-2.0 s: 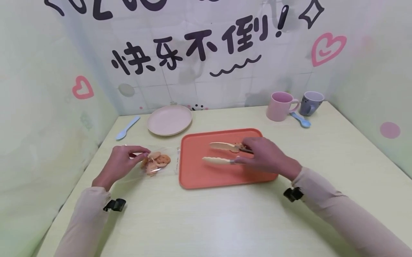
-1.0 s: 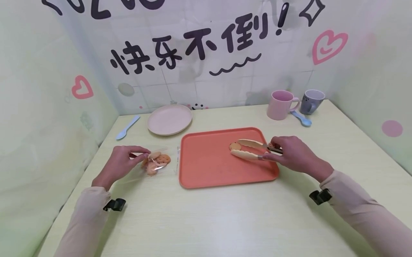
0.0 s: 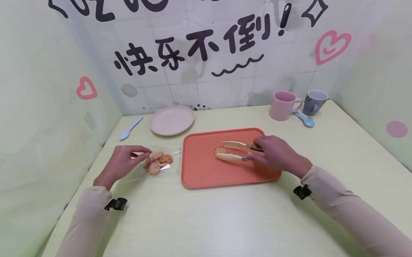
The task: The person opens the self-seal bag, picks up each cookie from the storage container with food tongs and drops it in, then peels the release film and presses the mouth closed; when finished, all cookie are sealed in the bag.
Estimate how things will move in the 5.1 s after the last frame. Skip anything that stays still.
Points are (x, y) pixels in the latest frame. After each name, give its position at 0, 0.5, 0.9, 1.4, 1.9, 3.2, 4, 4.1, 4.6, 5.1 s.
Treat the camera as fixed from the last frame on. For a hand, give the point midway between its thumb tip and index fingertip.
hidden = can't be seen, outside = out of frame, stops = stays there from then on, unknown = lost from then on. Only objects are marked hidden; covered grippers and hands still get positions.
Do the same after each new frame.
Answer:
beige-tipped food tongs: (257, 155) (252, 154) (228, 158) (201, 160) (195, 158) (249, 147) (312, 146) (312, 147) (313, 152) (314, 152)
round cookie: (221, 151) (217, 152) (191, 156) (166, 161) (160, 158) stops
left hand: (149, 154) (150, 153) (150, 154) (149, 155) (152, 153) (150, 155) (155, 152) (157, 150) (166, 146) (170, 145)
right hand: (254, 156) (249, 157) (223, 159) (197, 164) (190, 161) (244, 146) (309, 143) (309, 144) (311, 149) (306, 142)

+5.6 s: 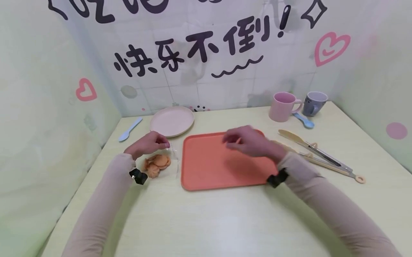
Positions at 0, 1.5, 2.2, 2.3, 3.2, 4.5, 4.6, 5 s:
clear self-seal bag of cookies: (158, 163) (161, 166) (162, 166) (162, 166) (162, 161) (166, 158) (165, 158) (152, 160)
thin release film strip: hidden hidden hidden hidden (185, 155) (205, 149) (205, 149) (226, 161)
left hand: (169, 148) (172, 147) (173, 147) (173, 147) (162, 140) (154, 131) (152, 131) (143, 134)
right hand: (226, 147) (171, 148) (175, 146) (176, 146) (194, 155) (229, 152) (230, 151) (245, 141)

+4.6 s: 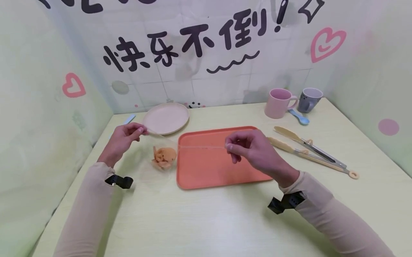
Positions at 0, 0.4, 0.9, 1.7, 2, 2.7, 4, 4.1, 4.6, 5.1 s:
clear self-seal bag of cookies: (160, 157) (146, 160) (143, 160) (145, 160) (144, 161) (145, 162) (146, 162) (146, 161) (141, 152) (157, 145)
thin release film strip: (202, 148) (223, 160) (281, 138) (310, 159) (309, 144) (288, 137) (311, 158) (311, 163) stops
left hand: (145, 129) (136, 132) (132, 135) (133, 134) (133, 135) (134, 135) (131, 133) (130, 132) (128, 121) (139, 107)
right hand: (227, 150) (243, 140) (306, 124) (347, 155) (338, 142) (313, 133) (327, 156) (333, 153) (299, 131) (201, 152)

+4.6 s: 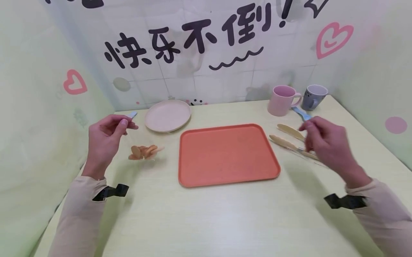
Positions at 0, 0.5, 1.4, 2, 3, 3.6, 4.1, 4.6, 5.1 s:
clear self-seal bag of cookies: (143, 150) (159, 143) (209, 136) (223, 146) (211, 161) (198, 163) (203, 166) (196, 164) (187, 162)
left hand: (129, 119) (140, 105) (176, 107) (196, 129) (191, 140) (185, 137) (191, 141) (181, 140) (165, 137)
right hand: (303, 130) (203, 150) (229, 124) (247, 128) (249, 140) (195, 138) (195, 151) (205, 161) (211, 155)

